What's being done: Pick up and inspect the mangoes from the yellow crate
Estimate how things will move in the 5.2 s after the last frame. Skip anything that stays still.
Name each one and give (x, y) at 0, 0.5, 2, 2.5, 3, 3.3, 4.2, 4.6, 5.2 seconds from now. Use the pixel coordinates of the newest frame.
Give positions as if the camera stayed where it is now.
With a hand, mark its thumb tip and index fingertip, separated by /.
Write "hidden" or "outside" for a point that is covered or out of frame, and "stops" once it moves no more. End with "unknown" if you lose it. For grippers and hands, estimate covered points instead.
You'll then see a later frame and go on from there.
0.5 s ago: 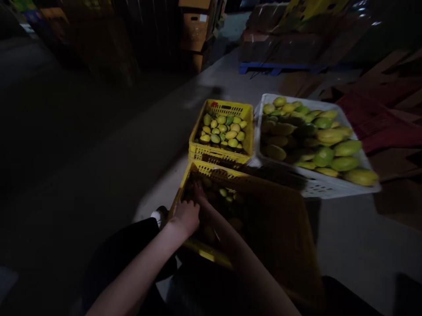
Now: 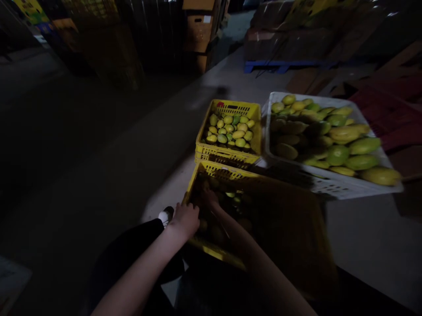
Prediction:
large green mango: hidden (260, 204) (352, 255) (341, 254) (365, 258) (367, 250) (312, 231) (306, 227) (303, 217)
small dark green mango: hidden hidden hidden (270, 182) (268, 196) (282, 205) (265, 200) (252, 197) (261, 193)
left hand: (198, 219)/(196, 213) (193, 236)/(192, 230) unknown
right hand: (200, 197)/(201, 193) (256, 209)/(263, 202) (350, 232)/(337, 232) (370, 233)/(340, 233) (415, 241)/(353, 231) (417, 233)/(356, 221) (317, 204)/(307, 205) (310, 203)/(306, 206) (311, 204)/(313, 202)

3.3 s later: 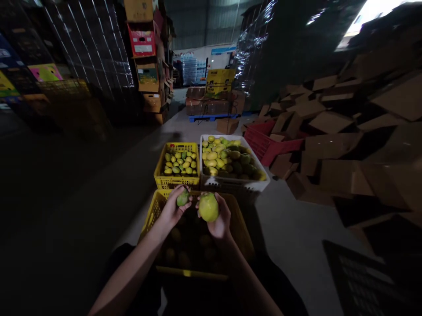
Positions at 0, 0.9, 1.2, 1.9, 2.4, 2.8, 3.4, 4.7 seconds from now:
large green mango: (209, 207) (204, 211) (205, 211) (205, 206) (205, 205) (207, 195) (200, 199) (200, 194)
small dark green mango: (183, 198) (177, 199) (175, 201) (182, 198) (183, 196) (180, 190) (182, 194) (172, 186)
left hand: (185, 186)/(185, 188) (175, 188)/(178, 187) (177, 190)/(179, 192) (177, 190)/(184, 189) (180, 189)/(186, 189) (187, 195)/(180, 180) (181, 198)/(185, 185) (176, 184)/(174, 180)
right hand: (216, 192)/(206, 195) (204, 195)/(198, 196) (206, 197)/(201, 198) (207, 197)/(205, 195) (206, 196)/(202, 195) (195, 198)/(206, 186) (194, 201)/(198, 187) (206, 192)/(204, 192)

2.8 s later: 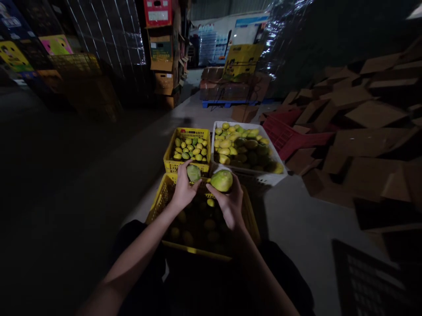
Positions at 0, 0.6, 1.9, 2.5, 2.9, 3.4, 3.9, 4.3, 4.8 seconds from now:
large green mango: (222, 182) (214, 185) (215, 180) (218, 183) (219, 188) (214, 191) (212, 193) (213, 191) (212, 190)
small dark green mango: (193, 174) (196, 178) (185, 170) (193, 169) (193, 172) (189, 178) stops
left hand: (200, 180)/(194, 163) (194, 182)/(200, 169) (189, 168)/(187, 164) (189, 169)/(194, 167) (187, 169)/(197, 167) (186, 168)/(197, 174) (184, 171)/(193, 171) (186, 174)/(194, 175) (185, 172)/(198, 177)
right hand: (209, 183)/(221, 172) (207, 186)/(214, 173) (221, 179)/(218, 178) (225, 175)/(215, 177) (224, 178)/(218, 179) (216, 178)/(212, 180) (214, 182)/(206, 182) stops

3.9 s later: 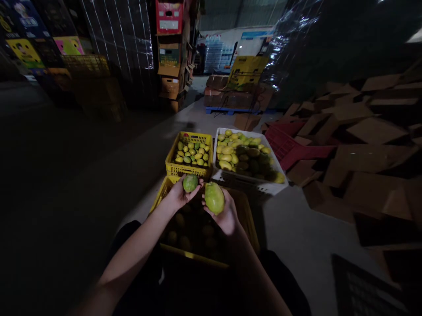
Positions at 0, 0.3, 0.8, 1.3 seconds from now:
large green mango: (214, 198) (215, 196) (214, 195) (217, 190)
left hand: (187, 174)/(196, 175) (189, 177)/(197, 179) (188, 175)/(200, 181) (203, 195)/(198, 176)
right hand: (216, 187)/(209, 187) (217, 186)/(210, 186) (217, 186)/(210, 187) (207, 197)/(217, 182)

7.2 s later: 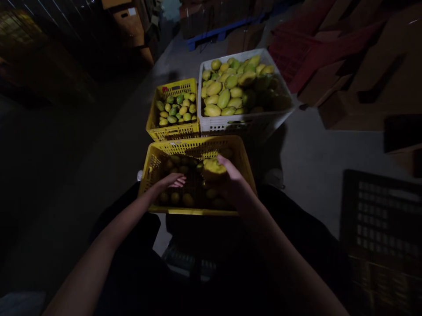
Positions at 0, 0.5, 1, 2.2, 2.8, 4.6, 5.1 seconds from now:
large yellow mango: (214, 170) (227, 168) (221, 169) (196, 161) (188, 154) hidden (197, 160)
small light green mango: hidden hidden hidden (168, 140) (173, 159) (182, 162) (176, 157)
right hand: (217, 155)/(211, 161) (236, 154)/(223, 160) (229, 155)/(220, 163) (207, 138)/(184, 156) (177, 161)/(185, 152) unknown

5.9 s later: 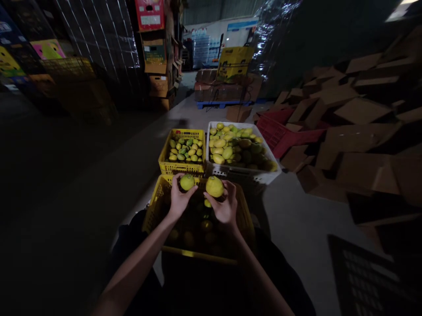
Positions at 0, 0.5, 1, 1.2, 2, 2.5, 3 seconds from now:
large yellow mango: (214, 187) (214, 184) (213, 185) (215, 186) (209, 192) (207, 200) (208, 206)
small light green mango: (187, 183) (193, 184) (193, 180) (194, 183) (190, 184) (189, 191) (178, 195)
left hand: (196, 188)/(185, 176) (191, 183)/(191, 181) (186, 180)/(192, 176) (190, 183)/(193, 181) (185, 179)/(193, 179) (185, 183)/(195, 187) (177, 187)/(187, 191)
right hand: (205, 193)/(221, 183) (221, 187)/(216, 184) (222, 187)/(217, 182) (221, 187)/(216, 182) (215, 187)/(207, 187) (208, 187)/(199, 188) (209, 194)/(203, 198)

